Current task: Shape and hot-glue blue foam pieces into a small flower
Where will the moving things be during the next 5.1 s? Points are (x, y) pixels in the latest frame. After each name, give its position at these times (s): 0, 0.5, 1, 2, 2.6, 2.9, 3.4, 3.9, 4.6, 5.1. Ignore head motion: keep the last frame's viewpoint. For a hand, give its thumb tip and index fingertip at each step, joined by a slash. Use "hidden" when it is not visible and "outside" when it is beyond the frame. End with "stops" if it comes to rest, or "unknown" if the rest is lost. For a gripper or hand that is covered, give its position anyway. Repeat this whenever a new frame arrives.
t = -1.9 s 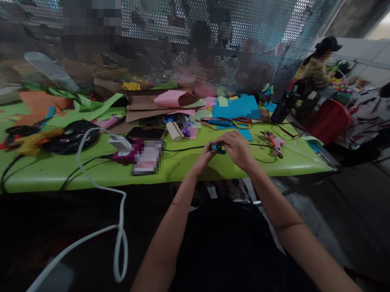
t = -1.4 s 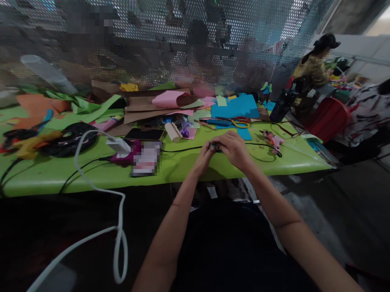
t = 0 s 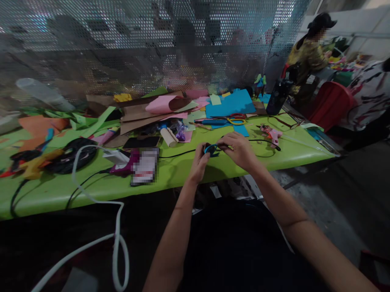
small blue foam flower: (211, 150) (206, 149) (203, 148) (207, 151) (210, 154) stops
right hand: (219, 146)/(214, 147) (219, 149)/(219, 150) (216, 155)/(211, 155) (211, 152)/(211, 154) (217, 152)/(213, 151) (217, 149)/(212, 150) (214, 148)/(213, 149) (213, 145)/(212, 148) (215, 146)/(212, 147) (217, 146)/(213, 148)

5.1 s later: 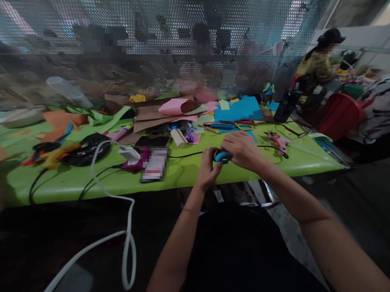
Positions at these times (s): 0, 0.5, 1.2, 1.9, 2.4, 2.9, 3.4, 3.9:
small blue foam flower: (222, 157) (223, 156) (214, 152) (211, 151) stops
left hand: (222, 162)/(220, 153) (223, 162)/(221, 154) (212, 155)/(214, 149) (208, 156)/(208, 145) (202, 150)/(206, 141) (205, 149)/(211, 142) (204, 152)/(202, 143) (212, 155)/(207, 146)
right hand: (226, 149)/(222, 151) (222, 148)/(220, 146) (222, 143)/(218, 139) (222, 152)/(221, 152) (217, 150)/(216, 148) (214, 148)/(212, 148) (218, 150)/(218, 149) (217, 151)/(219, 152)

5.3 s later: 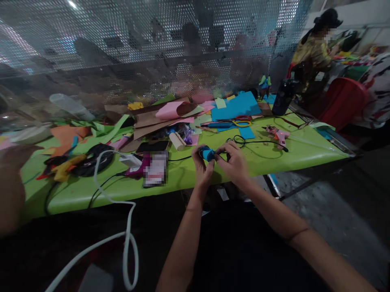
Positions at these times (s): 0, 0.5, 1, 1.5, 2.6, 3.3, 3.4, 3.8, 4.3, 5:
small blue foam flower: (208, 154) (208, 156) (210, 157) (210, 157) (212, 160) stops
left hand: (213, 159)/(203, 148) (214, 162)/(204, 150) (212, 168)/(205, 151) (214, 166)/(208, 150) stops

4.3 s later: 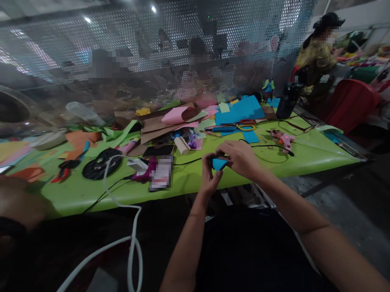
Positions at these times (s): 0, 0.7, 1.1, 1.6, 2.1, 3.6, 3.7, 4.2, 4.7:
small blue foam flower: (219, 163) (218, 163) (217, 163) (219, 163) (220, 163) (214, 157) (214, 157) (218, 159) (211, 154)
left hand: (220, 171)/(214, 156) (218, 171)/(214, 156) (219, 170)/(215, 156) (220, 172)/(215, 156) (222, 170)/(215, 155) (209, 162)/(212, 154) (209, 162)/(212, 154) (217, 165)/(215, 154) (205, 156)/(210, 149)

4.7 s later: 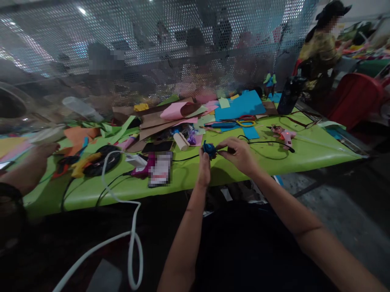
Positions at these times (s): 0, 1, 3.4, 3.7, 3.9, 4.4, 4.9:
small blue foam flower: (210, 150) (208, 149) (212, 147) (212, 148) (213, 147) (220, 149) (216, 149)
left hand: (204, 152)/(209, 146) (202, 148)/(209, 147) (203, 145)/(215, 146) (205, 147)/(216, 144) (208, 149)/(216, 146) (224, 155)/(222, 147) (213, 152)/(219, 148)
right hand: (220, 151)/(216, 150) (302, 124)/(297, 119) unknown

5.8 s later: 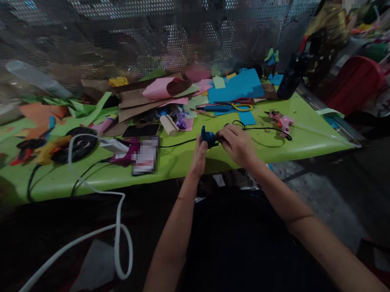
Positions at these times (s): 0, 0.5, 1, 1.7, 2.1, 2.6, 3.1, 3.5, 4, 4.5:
pink hot glue gun: (284, 122) (284, 122) (284, 122) (284, 122) (284, 125) (285, 123) (295, 108) (275, 121) (249, 132) (247, 134)
right hand: (220, 138)/(214, 140) (219, 139)/(216, 141) (217, 141)/(214, 139) (256, 122)/(256, 119) (282, 120)/(289, 129) (283, 127)/(288, 131) (287, 119)/(289, 116) (269, 136)/(268, 131) (249, 143)/(243, 137) (245, 146)/(242, 141)

